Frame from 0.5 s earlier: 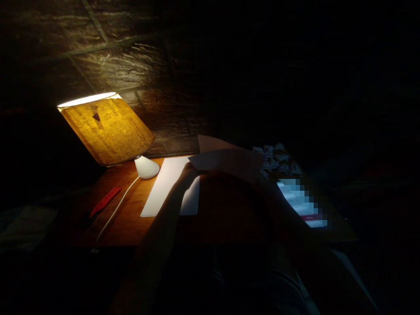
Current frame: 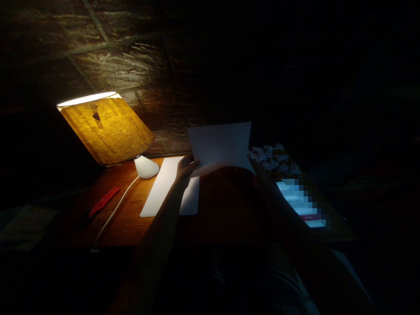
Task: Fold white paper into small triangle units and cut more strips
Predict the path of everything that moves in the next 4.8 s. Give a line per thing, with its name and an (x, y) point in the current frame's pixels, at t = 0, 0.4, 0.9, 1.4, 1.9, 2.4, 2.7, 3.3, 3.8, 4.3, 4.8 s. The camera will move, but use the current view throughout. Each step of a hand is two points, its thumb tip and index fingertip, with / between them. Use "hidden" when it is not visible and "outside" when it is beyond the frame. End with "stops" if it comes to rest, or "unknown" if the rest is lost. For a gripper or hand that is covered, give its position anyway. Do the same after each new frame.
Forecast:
white paper sheet: (220, 151) (221, 160) (221, 165) (221, 173) (222, 164) (221, 159) (223, 161) (217, 165) (222, 199) (220, 201) (219, 202)
left hand: (202, 162)/(197, 158) (201, 162)/(196, 158) (202, 161)/(195, 158) (209, 164)/(204, 160) (207, 163)/(202, 154) (205, 158)/(199, 157) (204, 158)/(197, 156) (198, 156)/(194, 147) (230, 187)/(232, 173) (232, 192)/(236, 176) (231, 195)/(234, 178)

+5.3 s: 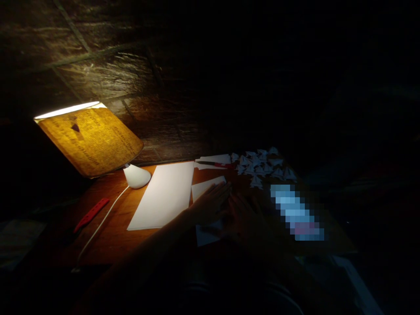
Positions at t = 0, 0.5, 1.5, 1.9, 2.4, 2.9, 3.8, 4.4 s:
left hand: (228, 214)/(232, 189) (229, 217)/(231, 192) (226, 196)/(229, 180) (226, 196)/(228, 180) (227, 200)/(229, 181) (227, 202)/(232, 186) (229, 204)/(232, 189) (228, 201)/(230, 182)
right hand: (220, 228)/(226, 202) (216, 229)/(225, 205) (211, 222)/(221, 197) (210, 222)/(219, 199) (223, 246)/(226, 206) (232, 248)/(228, 226) (232, 249)/(231, 230) (224, 258)/(225, 232)

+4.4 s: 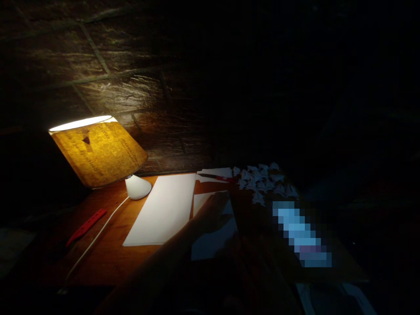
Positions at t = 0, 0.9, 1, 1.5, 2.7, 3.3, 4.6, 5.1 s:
white paper sheet: (214, 226) (213, 225) (212, 226) (211, 226) (205, 215) (208, 217) (209, 214) (211, 213)
red-handled knife: (217, 178) (217, 178) (217, 178) (217, 178) (224, 173) (254, 224) hidden (266, 254)
left hand: (229, 217)/(232, 197) (232, 213)/(229, 192) (227, 209)/(228, 189) (203, 182)/(206, 178) (211, 241)/(223, 213) (206, 247)/(224, 219) (216, 228)/(218, 222) (215, 245)/(220, 230)
right hand: (225, 283)/(226, 253) (234, 238)/(240, 217) (233, 239)/(239, 217) (233, 224)/(233, 224) (229, 175)/(229, 174) (276, 252)/(267, 241) (287, 286)/(273, 272) (283, 278)/(286, 263)

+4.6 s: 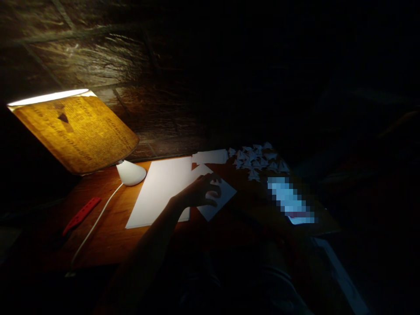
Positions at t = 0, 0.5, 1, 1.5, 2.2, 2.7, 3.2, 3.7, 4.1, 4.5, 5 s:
red-handled knife: hidden (262, 221) (262, 223) (260, 223) (256, 222) hidden hidden hidden hidden (238, 201) (237, 200)
left hand: (216, 204)/(218, 198) (216, 218)/(220, 205) (218, 215)/(225, 195) (218, 210)/(223, 199) (222, 203)/(226, 191) (217, 201)/(220, 178) (215, 207)/(219, 185) (216, 209)/(223, 188) stops
right hand: (279, 242)/(267, 234) (276, 237)/(278, 226) (275, 239)/(277, 227) (271, 243)/(273, 229) (271, 239)/(263, 231) (259, 223)/(256, 220) (242, 215)/(241, 212) (242, 210)/(241, 210) (250, 210)/(247, 209) (242, 204)/(241, 203) (245, 202)/(240, 201)

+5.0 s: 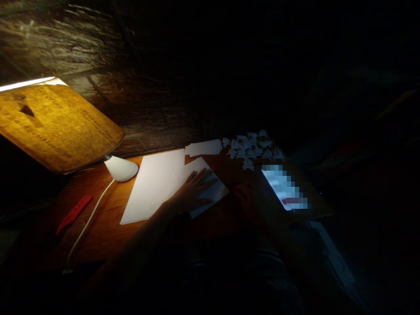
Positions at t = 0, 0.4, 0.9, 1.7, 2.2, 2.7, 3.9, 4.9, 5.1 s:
red-handled knife: (231, 190) (231, 187) (226, 181) (220, 175) (222, 175) (221, 169) (220, 164) (218, 158) (212, 153)
right hand: (239, 192)/(235, 191) (237, 187)/(233, 187) (232, 184)/(229, 185) (224, 177)/(222, 177) (230, 177)/(228, 178) (226, 170)/(225, 170) (229, 168)/(228, 169) (229, 168)/(227, 168) (222, 157)/(221, 157)

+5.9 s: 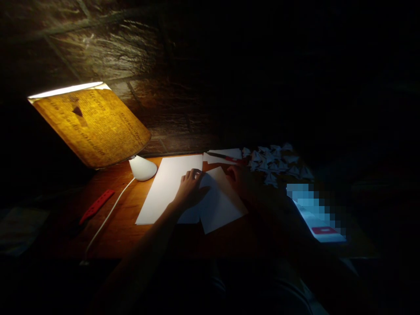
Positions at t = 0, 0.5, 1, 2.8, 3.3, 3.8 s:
white paper sheet: (215, 199) (214, 197) (212, 198) (201, 176) (225, 199) (225, 204)
white paper half sheet: hidden hidden hidden hidden (231, 159) (225, 176)
left hand: (207, 187)/(206, 175) (206, 185)/(206, 172) (209, 187)/(212, 170) (191, 164)/(186, 169) (217, 189)/(215, 176) (213, 191)/(208, 192)
right hand: (226, 175)/(226, 171) (220, 185)/(223, 174) (220, 185)/(223, 172) unknown

